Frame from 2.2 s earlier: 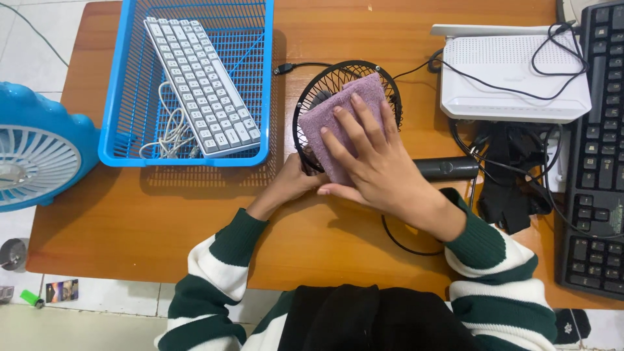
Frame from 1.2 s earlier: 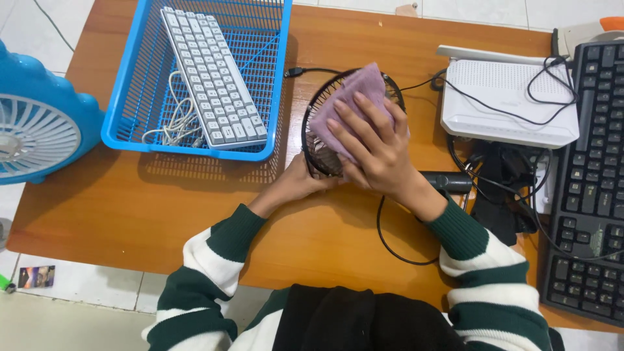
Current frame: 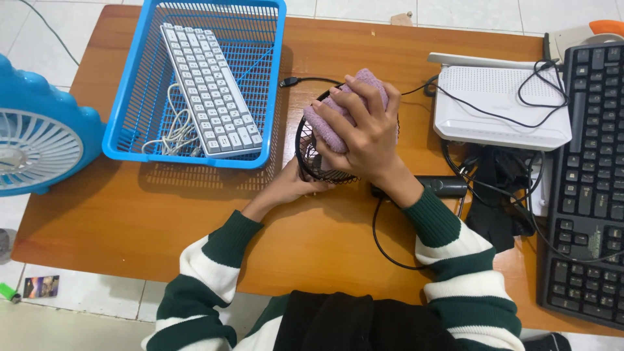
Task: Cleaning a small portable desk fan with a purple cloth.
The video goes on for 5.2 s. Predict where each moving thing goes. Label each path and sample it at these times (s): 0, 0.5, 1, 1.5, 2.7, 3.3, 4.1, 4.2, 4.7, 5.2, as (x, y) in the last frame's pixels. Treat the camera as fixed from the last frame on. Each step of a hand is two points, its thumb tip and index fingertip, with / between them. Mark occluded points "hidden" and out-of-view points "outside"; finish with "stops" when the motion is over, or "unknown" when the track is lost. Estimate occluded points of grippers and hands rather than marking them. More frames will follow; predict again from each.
purple cloth: (346, 107) (344, 105) (370, 96) (378, 109) (340, 147) (339, 164) (382, 179) (373, 173) (389, 173) (353, 185)
left hand: (330, 188)/(325, 143) (329, 185)/(327, 150) (332, 185)/(328, 157) (332, 189)/(330, 162) (330, 188)/(332, 155) (320, 178)/(325, 157) (324, 184)/(326, 172) (322, 182)/(326, 173) (324, 186)/(328, 173) (321, 188)/(322, 180)
right hand: (314, 137)/(317, 104) (316, 133)/(319, 102) (357, 104)/(358, 76) (360, 121)/(361, 100) (319, 173)/(306, 164) (309, 188)/(299, 173) (336, 187)/(337, 180) (333, 190)/(333, 177) (349, 168)/(352, 159) (317, 200)/(315, 186)

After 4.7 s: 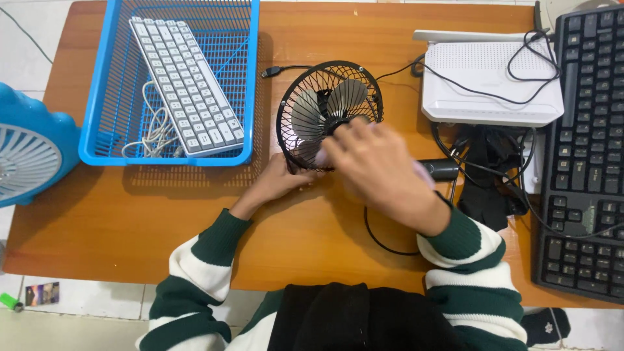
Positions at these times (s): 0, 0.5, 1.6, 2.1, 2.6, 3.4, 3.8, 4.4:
purple cloth: (375, 161) (339, 175) (350, 69) (360, 96) (335, 127) (330, 99) stops
small black desk fan: (330, 116) (332, 116) (328, 123) (327, 122) (332, 134) (329, 132) stops
left hand: (314, 176)/(317, 163) (311, 179)/(312, 170) (321, 179)/(319, 166) (316, 180)/(317, 154) (315, 188)/(317, 149) (305, 187)/(301, 135) stops
right hand: (334, 158)/(337, 149) (304, 193)/(300, 178) (352, 71)/(361, 54) (341, 112)/(340, 84) (350, 142)/(342, 119) (291, 171)/(282, 119) (293, 152)/(280, 119) (295, 150)/(279, 118)

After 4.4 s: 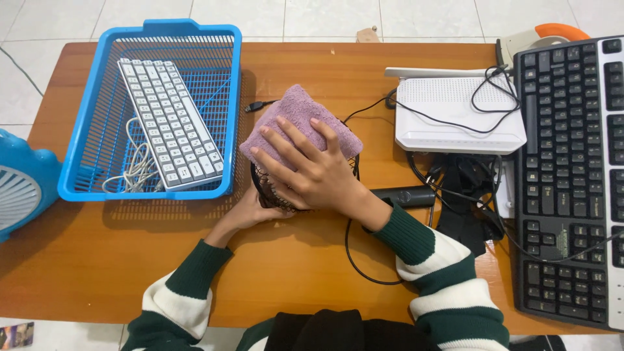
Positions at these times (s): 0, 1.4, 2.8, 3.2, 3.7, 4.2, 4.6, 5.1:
purple cloth: (300, 129) (326, 117) (355, 240) (355, 267) (377, 286) (375, 288) (405, 289) (387, 290)
left hand: (289, 214)/(284, 162) (291, 210)/(289, 176) (293, 213)/(290, 176) (291, 211)/(289, 175) (290, 210)/(291, 179) (290, 209)/(290, 178) stops
right hand: (271, 177)/(255, 149) (304, 136)/(311, 94) (333, 283)/(290, 257) (355, 311)/(318, 349) (388, 342)/(401, 337) (385, 347)/(379, 347) (399, 315)/(374, 315) (391, 333)/(364, 317)

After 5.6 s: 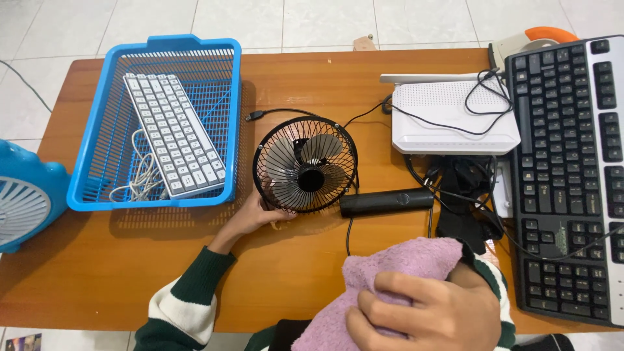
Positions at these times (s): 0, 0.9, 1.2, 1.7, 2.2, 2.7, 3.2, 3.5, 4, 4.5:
purple cloth: (380, 283) (386, 143) (570, 73) (484, 50) (304, 170) (293, 160) (302, 160) (304, 161) (305, 148) (308, 168)
small black desk fan: (305, 165) (307, 165) (306, 165) (305, 164) (307, 162) (305, 162) (309, 161) (312, 164) (315, 163) (318, 167)
left hand: (290, 215)/(286, 176) (291, 214)/(284, 174) (290, 215)/(286, 180) (290, 213)/(289, 187) (293, 214)/(289, 174) (292, 214)/(284, 174) (290, 213)/(290, 184) (287, 213)/(292, 185) (298, 213)/(299, 187) (295, 207)/(292, 171)
right hand: (380, 327)/(357, 309) (392, 143)/(371, 118) (529, 69)/(539, 47) (485, 70)/(497, 42) (312, 205)/(288, 185) (313, 130)/(324, 100) (269, 189)/(263, 165) (264, 194)/(256, 159) (250, 171)/(255, 149) (267, 199)/(258, 164)

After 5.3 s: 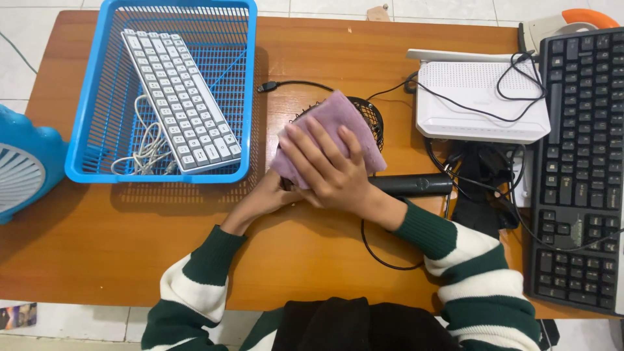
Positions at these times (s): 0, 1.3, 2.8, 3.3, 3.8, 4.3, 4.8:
purple cloth: (330, 138) (322, 127) (318, 128) (319, 125) (322, 122) (341, 109) (337, 108)
left hand: (310, 194)/(309, 157) (273, 149)/(311, 137) (323, 138)/(331, 118) (338, 142)/(342, 124) (335, 128)/(342, 109) (340, 131)/(344, 102) (342, 132)/(346, 105)
right hand: (295, 172)/(289, 134) (304, 135)/(311, 102) (296, 138)/(300, 106) (299, 137)/(311, 103) (300, 126)/(316, 98) (315, 110)/(317, 89) (312, 108)/(317, 87)

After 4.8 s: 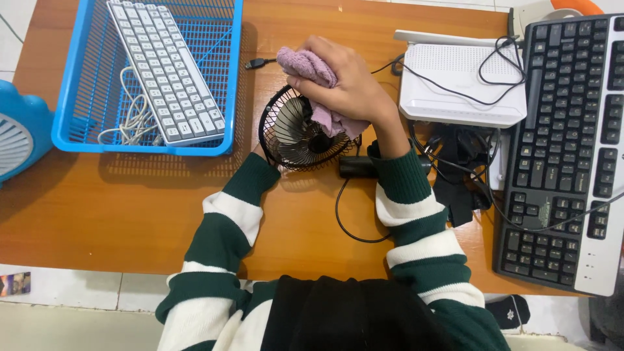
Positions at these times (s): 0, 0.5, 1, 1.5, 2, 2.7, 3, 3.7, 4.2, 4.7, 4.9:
purple cloth: (319, 86) (325, 86) (324, 85) (331, 82) (338, 73) (307, 89) (300, 89) (300, 89) (300, 89) (300, 90) (307, 85)
left hand: (328, 113)/(333, 84) (303, 114)/(308, 87) (288, 131)/(294, 105) (278, 126)/(283, 99) (272, 131)/(276, 103) (320, 120)/(320, 89) (322, 120)/(321, 91) (314, 121)/(313, 97) (320, 120)/(321, 103) (323, 114)/(325, 109) (323, 111)/(325, 110)
right hand: (292, 84)/(299, 62) (299, 84)/(306, 63) (299, 83)/(305, 60) (304, 79)/(306, 57) (314, 67)/(310, 50) (288, 96)/(287, 58) (282, 95)/(288, 63) (283, 97)/(288, 60) (284, 95)/(288, 59) (284, 95)/(289, 58) (290, 89)/(295, 61)

